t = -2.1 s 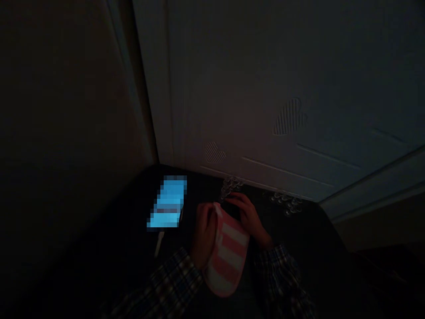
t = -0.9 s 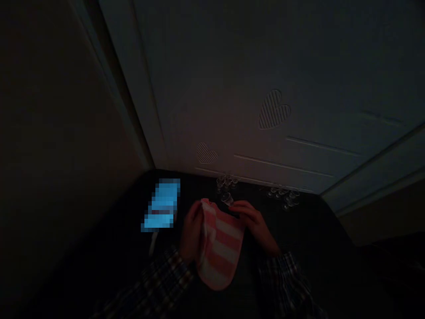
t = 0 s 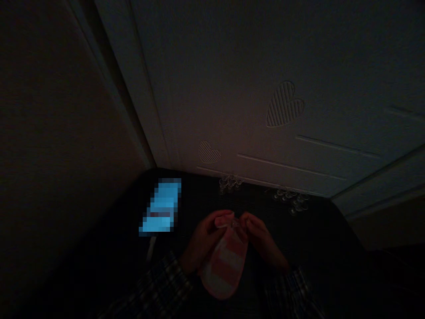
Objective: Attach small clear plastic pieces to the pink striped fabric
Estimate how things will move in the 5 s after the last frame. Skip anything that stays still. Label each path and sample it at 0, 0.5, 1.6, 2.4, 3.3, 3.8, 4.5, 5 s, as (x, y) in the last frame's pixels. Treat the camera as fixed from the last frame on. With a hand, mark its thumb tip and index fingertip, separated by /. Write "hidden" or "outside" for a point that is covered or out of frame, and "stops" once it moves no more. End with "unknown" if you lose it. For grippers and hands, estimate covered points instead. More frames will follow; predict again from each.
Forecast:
left hand: (228, 227)/(230, 212) (227, 226)/(227, 212) (225, 225)/(223, 210) (226, 229)/(225, 217) (220, 220)/(215, 206) (225, 226)/(222, 211) (224, 229)/(221, 208) (224, 222)/(220, 207)
right hand: (247, 221)/(242, 228) (239, 222)/(238, 216) (240, 221)/(239, 214) (241, 220)/(237, 214) (233, 230)/(229, 227) (238, 223)/(236, 216) (239, 222)/(236, 216) (238, 229)/(237, 232)

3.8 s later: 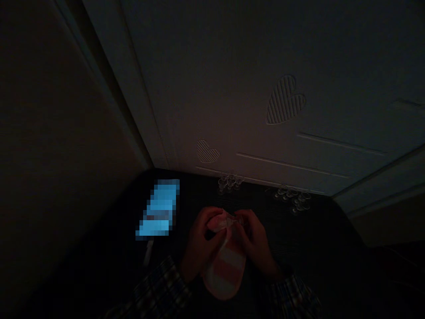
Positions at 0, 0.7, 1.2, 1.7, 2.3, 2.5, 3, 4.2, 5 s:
pink and white striped fabric: (226, 257) (226, 259) (225, 261) (227, 261) (226, 258) (227, 256) (226, 259) (229, 261) (228, 266)
small clear plastic piece: (232, 220) (230, 224) (234, 228) (239, 224) (240, 227) (242, 225) (240, 227) (240, 228) (238, 235)
left hand: (225, 228)/(222, 213) (224, 231)/(221, 210) (224, 224)/(220, 208) (227, 233)/(222, 210) (225, 223)/(220, 206) (215, 216)/(219, 205) (227, 228)/(226, 218) (234, 239)/(234, 224) (233, 241)/(237, 224)
right hand: (239, 225)/(236, 217) (240, 223)/(237, 217) (239, 231)/(238, 233) (246, 227)/(250, 240) (249, 224)/(252, 237) (251, 222)/(252, 235) (248, 225)/(251, 238) (248, 227)/(241, 236) (249, 227)/(244, 238)

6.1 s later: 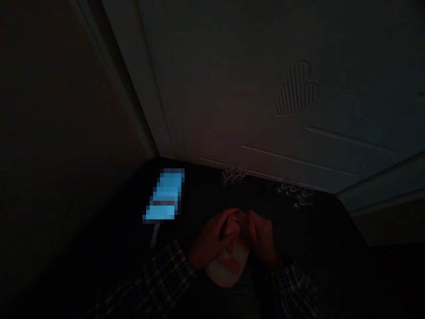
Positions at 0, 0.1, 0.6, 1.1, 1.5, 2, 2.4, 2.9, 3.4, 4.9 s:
small clear plastic piece: (242, 221) (242, 220) (242, 221) (242, 222) (243, 222) (243, 218) (241, 220) (242, 220) (241, 222) (229, 207)
left hand: (237, 234)/(238, 211) (237, 233)/(240, 215) (241, 238)/(241, 223) (235, 233)/(235, 211) (235, 232)/(237, 220) (229, 222)/(226, 209) (221, 214)/(225, 208) (230, 220)/(230, 220) (229, 218)/(229, 221) (221, 208)/(223, 207)
right hand: (248, 217)/(245, 228) (248, 217)/(246, 228) (251, 219)/(249, 232) (250, 217)/(249, 230) (252, 216)/(249, 229) (258, 212)/(252, 224) (260, 212)/(253, 222) (256, 213)/(251, 225) (251, 216)/(249, 227) (234, 220)/(233, 214)

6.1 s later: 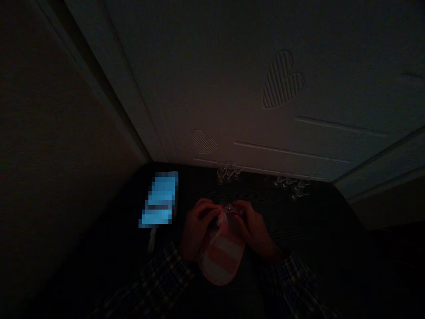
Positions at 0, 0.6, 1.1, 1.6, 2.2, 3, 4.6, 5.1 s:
pink and white striped fabric: (222, 247) (223, 246) (222, 240) stops
left hand: (218, 211)/(220, 212) (214, 206)/(216, 207) (211, 203)/(216, 200) (219, 209)/(217, 200) (220, 211)/(217, 201) (219, 209)/(212, 198) stops
right hand: (235, 217)/(233, 206) (238, 213)/(235, 203) (236, 222)/(231, 212) (235, 218)/(237, 209) (237, 212)/(235, 202) (236, 214)/(235, 206) (221, 246)/(214, 243) (237, 215)/(236, 205)

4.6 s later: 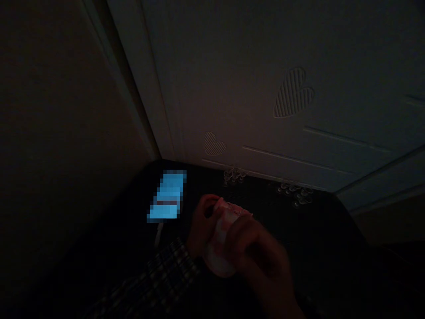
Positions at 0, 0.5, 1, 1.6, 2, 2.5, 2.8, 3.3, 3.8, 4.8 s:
right hand: (229, 242)/(222, 239) (241, 216)/(241, 206) (242, 216)/(240, 221) (241, 216)/(243, 205) (242, 213)/(241, 220) (238, 218)/(241, 202) (240, 216)/(240, 217) (244, 213)/(239, 215) (239, 219)/(238, 209) (254, 206)/(247, 208)

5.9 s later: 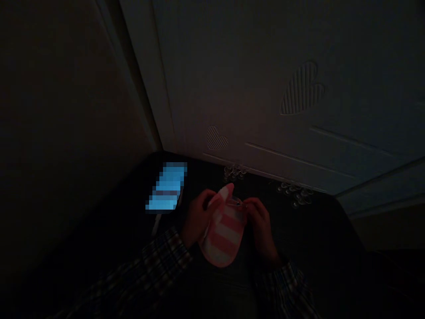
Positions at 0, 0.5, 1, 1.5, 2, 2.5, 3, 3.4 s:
pink and white striped fabric: (223, 229) (224, 231) (224, 229) (224, 231) (223, 232) (224, 231) (224, 234) (223, 239)
left hand: (221, 200)/(220, 200) (224, 204)/(230, 202) (228, 210)/(229, 204) (223, 204)/(230, 203) (221, 199)/(226, 199) (219, 199)/(225, 204) (225, 206)/(228, 205) (233, 215)/(233, 212)
right hand: (250, 205)/(245, 204) (248, 208)/(244, 205) (242, 212)/(241, 208) (245, 210)/(243, 207) (244, 211)/(242, 207) (243, 212)/(241, 208) (245, 211)/(242, 206) (251, 204)/(243, 198)

